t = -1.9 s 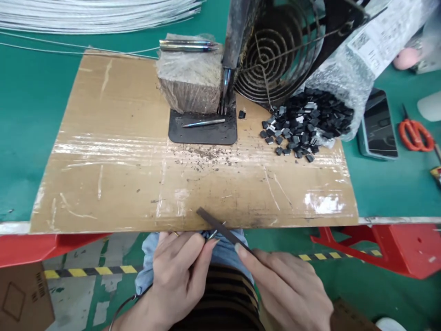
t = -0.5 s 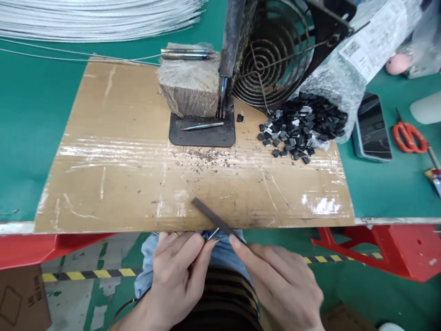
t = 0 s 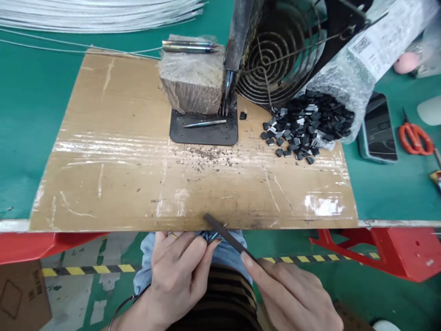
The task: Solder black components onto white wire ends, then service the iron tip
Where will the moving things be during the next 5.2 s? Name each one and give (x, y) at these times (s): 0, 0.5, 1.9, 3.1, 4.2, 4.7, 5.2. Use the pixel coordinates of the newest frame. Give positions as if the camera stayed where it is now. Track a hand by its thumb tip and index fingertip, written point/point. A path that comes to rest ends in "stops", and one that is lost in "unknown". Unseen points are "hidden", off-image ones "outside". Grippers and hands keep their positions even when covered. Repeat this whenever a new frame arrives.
flat metal file: (231, 239) (222, 225) (224, 234) (221, 231) (214, 220) (230, 224) (217, 212)
right hand: (264, 259)/(239, 250) (260, 254)/(237, 246) (258, 255)/(236, 247) (262, 257)/(235, 247) (258, 258)/(236, 244) (263, 246)/(242, 241) (258, 242)/(236, 235)

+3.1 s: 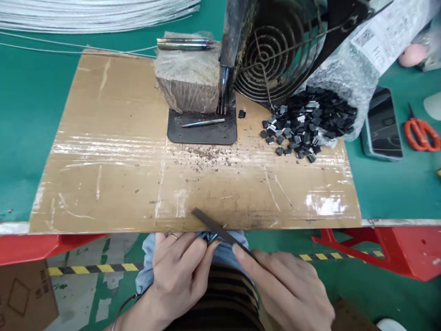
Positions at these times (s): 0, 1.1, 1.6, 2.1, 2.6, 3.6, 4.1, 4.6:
flat metal file: (220, 231) (213, 220) (230, 224) (217, 212) (214, 220) (228, 237) (217, 221) (211, 214)
left hand: (205, 236)/(202, 267) (204, 236)/(192, 268) (202, 237)/(193, 270) (202, 238)/(200, 269) (199, 240)/(196, 270) (199, 237)/(194, 271) (200, 237)/(191, 271) (199, 240)/(197, 269)
right hand: (263, 258)/(235, 248) (259, 259)/(236, 245) (263, 247)/(242, 241) (259, 243)/(236, 236) (257, 252)/(232, 242) (261, 255)/(237, 247) (256, 252)/(234, 243) (255, 249)/(230, 241)

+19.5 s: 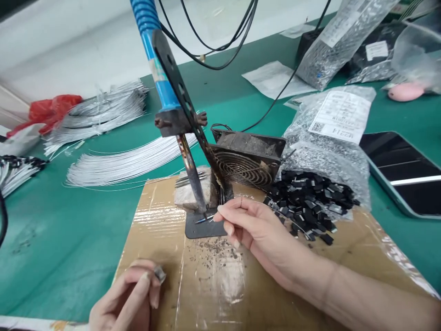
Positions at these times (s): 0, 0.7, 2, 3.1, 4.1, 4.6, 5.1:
small gray cleaning pad: (160, 274) (169, 269) (174, 267) stops
left hand: (151, 278)/(151, 292) (162, 265)/(160, 289) (170, 261)/(163, 287) (174, 261)/(167, 277) (171, 263)/(165, 280) stops
right hand: (215, 206)/(222, 219) (212, 205)/(223, 211) (210, 200)/(228, 209) (203, 204)/(218, 210) (203, 209)/(216, 211) stops

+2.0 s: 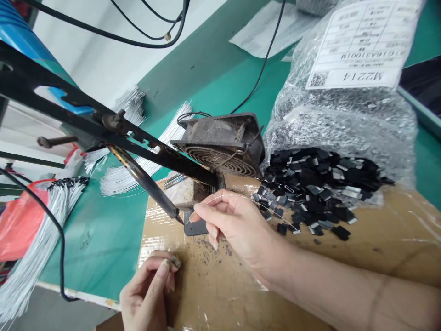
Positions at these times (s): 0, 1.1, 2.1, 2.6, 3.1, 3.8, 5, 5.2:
left hand: (168, 259)/(168, 280) (172, 259)/(172, 270) stops
right hand: (188, 202)/(207, 209) (188, 204)/(201, 210) stops

